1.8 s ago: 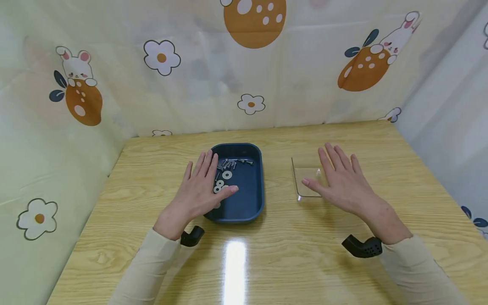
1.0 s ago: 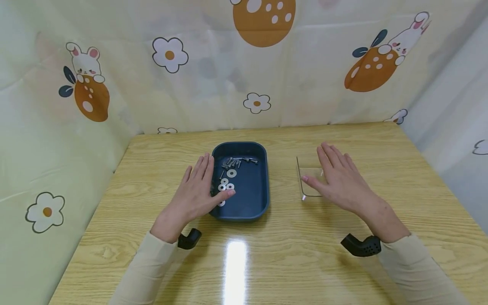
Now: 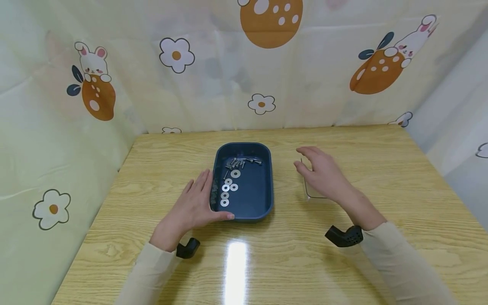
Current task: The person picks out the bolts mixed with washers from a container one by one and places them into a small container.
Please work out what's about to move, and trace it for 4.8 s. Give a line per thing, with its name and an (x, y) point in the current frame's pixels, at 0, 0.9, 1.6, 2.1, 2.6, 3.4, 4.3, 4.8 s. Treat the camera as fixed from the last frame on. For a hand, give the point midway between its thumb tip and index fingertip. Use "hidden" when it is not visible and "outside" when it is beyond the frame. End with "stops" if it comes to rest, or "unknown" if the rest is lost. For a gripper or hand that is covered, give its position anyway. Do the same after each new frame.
right hand: (302, 156) (284, 157) (276, 157) (260, 160) (249, 165) (237, 168) (231, 168) (229, 169)

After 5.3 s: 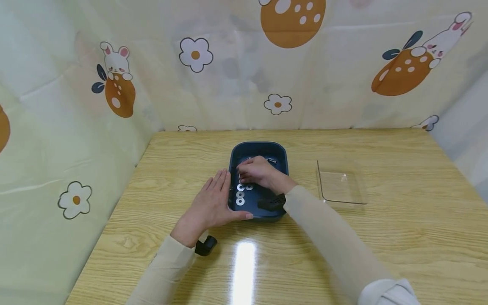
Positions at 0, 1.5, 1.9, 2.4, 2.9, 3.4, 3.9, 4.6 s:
small silver bolt: (239, 175) (286, 165) (311, 163) (335, 166) (348, 167) (349, 171) (348, 172) (343, 176)
right hand: (245, 168) (289, 158) (313, 158) (336, 159) (348, 160) (349, 163) (348, 164) (343, 168)

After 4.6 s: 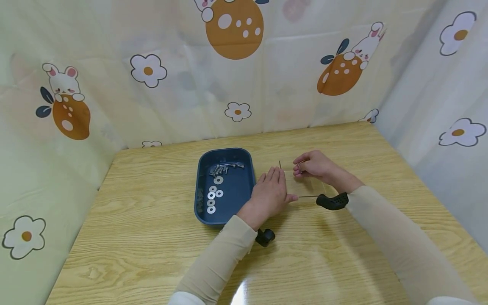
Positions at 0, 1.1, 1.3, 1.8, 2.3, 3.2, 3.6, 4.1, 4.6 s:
small silver bolt: (300, 172) (285, 183) stops
right hand: (301, 165) (294, 156) (290, 154) (277, 152) (263, 155) (240, 161) (232, 166) (226, 167) (223, 168)

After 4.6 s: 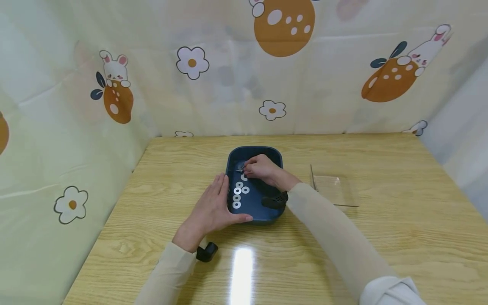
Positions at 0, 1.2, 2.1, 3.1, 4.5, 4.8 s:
thick silver bolt: (242, 169) (236, 174) (243, 172) (269, 164) (319, 165) (326, 168)
right hand: (253, 165) (245, 170) (252, 168) (278, 161) (329, 164) (334, 166)

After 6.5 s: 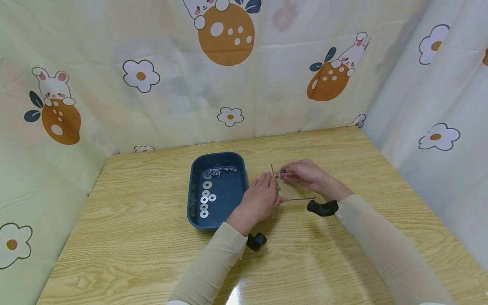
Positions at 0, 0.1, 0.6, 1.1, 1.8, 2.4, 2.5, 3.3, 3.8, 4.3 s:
left hand: (286, 184) (286, 185) (285, 184) (278, 181) (253, 179) (235, 183) (232, 184) (215, 193) unknown
right hand: (291, 168) (291, 168) (291, 165) (289, 161) (277, 157) (262, 158) (259, 158) (236, 159) (227, 162) (221, 164)

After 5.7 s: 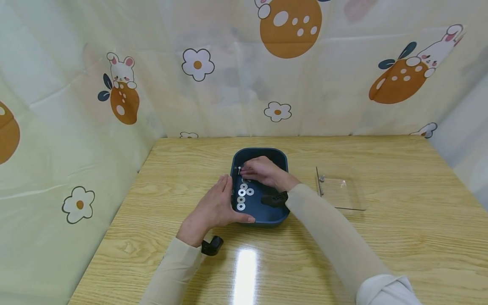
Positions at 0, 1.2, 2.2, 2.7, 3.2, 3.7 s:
small silver bolt: (240, 170) (237, 179) (257, 170) (267, 169) (282, 167) (301, 167)
short silver bolt: hidden hidden (255, 168) (265, 169) (270, 178) (270, 178)
right hand: (251, 165) (245, 171) (263, 165) (272, 164) (289, 162) (306, 163)

